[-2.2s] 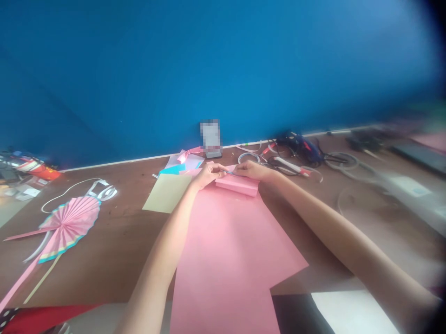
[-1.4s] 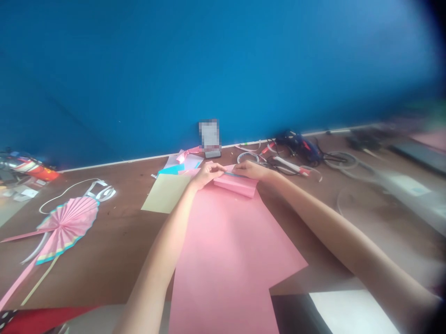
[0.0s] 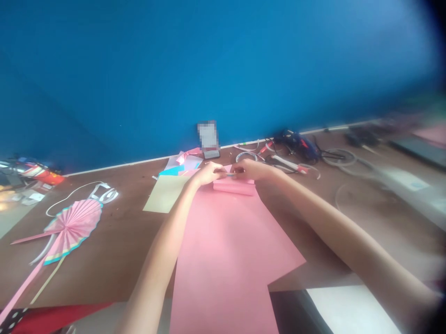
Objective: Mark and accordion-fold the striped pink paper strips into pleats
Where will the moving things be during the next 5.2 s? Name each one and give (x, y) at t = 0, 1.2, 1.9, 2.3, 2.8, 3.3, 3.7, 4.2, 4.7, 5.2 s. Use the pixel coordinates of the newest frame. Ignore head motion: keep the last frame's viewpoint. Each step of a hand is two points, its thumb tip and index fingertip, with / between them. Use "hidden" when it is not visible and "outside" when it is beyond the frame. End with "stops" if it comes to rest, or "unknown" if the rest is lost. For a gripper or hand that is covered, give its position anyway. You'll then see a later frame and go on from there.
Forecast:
right hand: (234, 177)/(233, 177) (235, 169)/(233, 169) (235, 173)/(232, 170) (235, 172)/(233, 173) (235, 170)/(236, 171) (238, 172)/(233, 172) (236, 173)/(235, 173) (234, 170)/(234, 172) stops

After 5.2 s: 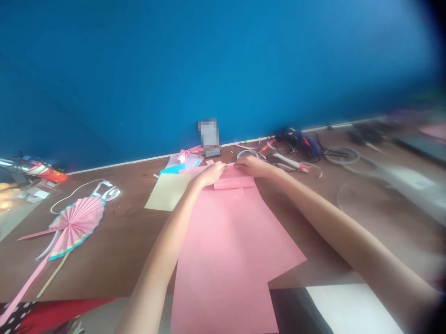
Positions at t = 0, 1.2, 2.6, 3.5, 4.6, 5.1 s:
right hand: (236, 166)/(236, 171) (235, 167)/(234, 170) (246, 163)/(241, 165) (241, 171)/(228, 171) stops

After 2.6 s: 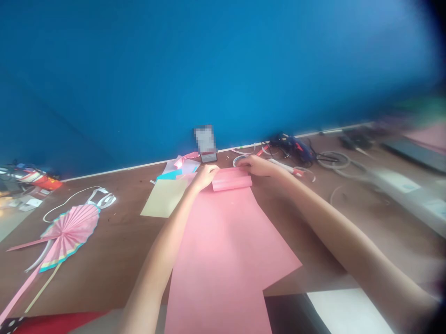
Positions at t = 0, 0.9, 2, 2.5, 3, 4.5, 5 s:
partly pleated pink paper strip with blue stripe: (231, 179) (227, 184) (228, 185) (228, 185) (230, 187) stops
left hand: (219, 169)/(218, 176) (223, 180)/(221, 184) unknown
right hand: (242, 168)/(238, 170) (237, 177)/(225, 177) (238, 174)/(238, 177) (238, 174)/(236, 173) (239, 175)/(238, 174) (239, 174)/(241, 174) (240, 173)/(241, 170)

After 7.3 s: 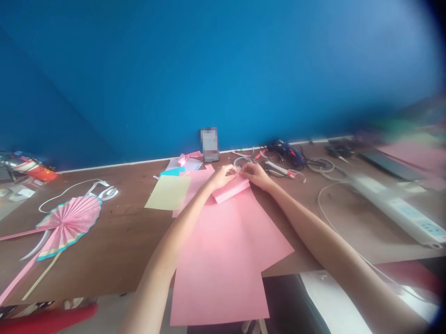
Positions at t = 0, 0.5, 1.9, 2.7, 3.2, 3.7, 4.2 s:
partly pleated pink paper strip with blue stripe: (231, 187) (231, 187) (233, 182) (233, 182) (232, 181) (232, 182) (223, 179)
left hand: (237, 176)/(238, 174) (236, 174)/(238, 173) (228, 173)/(219, 177) (224, 179)/(220, 180) (219, 178)/(217, 179) (221, 175)/(221, 177) (219, 172)/(216, 177)
right hand: (240, 173)/(243, 173) (240, 172)/(242, 174) (242, 172)/(245, 168) (241, 172)/(246, 170) (241, 173)/(246, 171) (240, 172)/(246, 170) (230, 163)/(233, 162)

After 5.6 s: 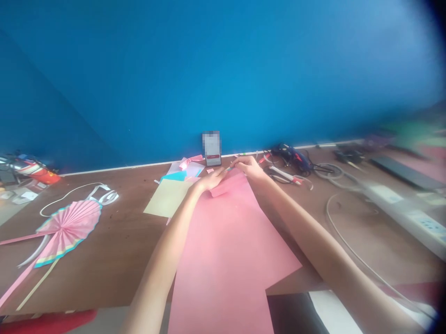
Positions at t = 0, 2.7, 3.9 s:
right hand: (237, 165)/(232, 169) (234, 173)/(233, 175) (236, 172)/(240, 177)

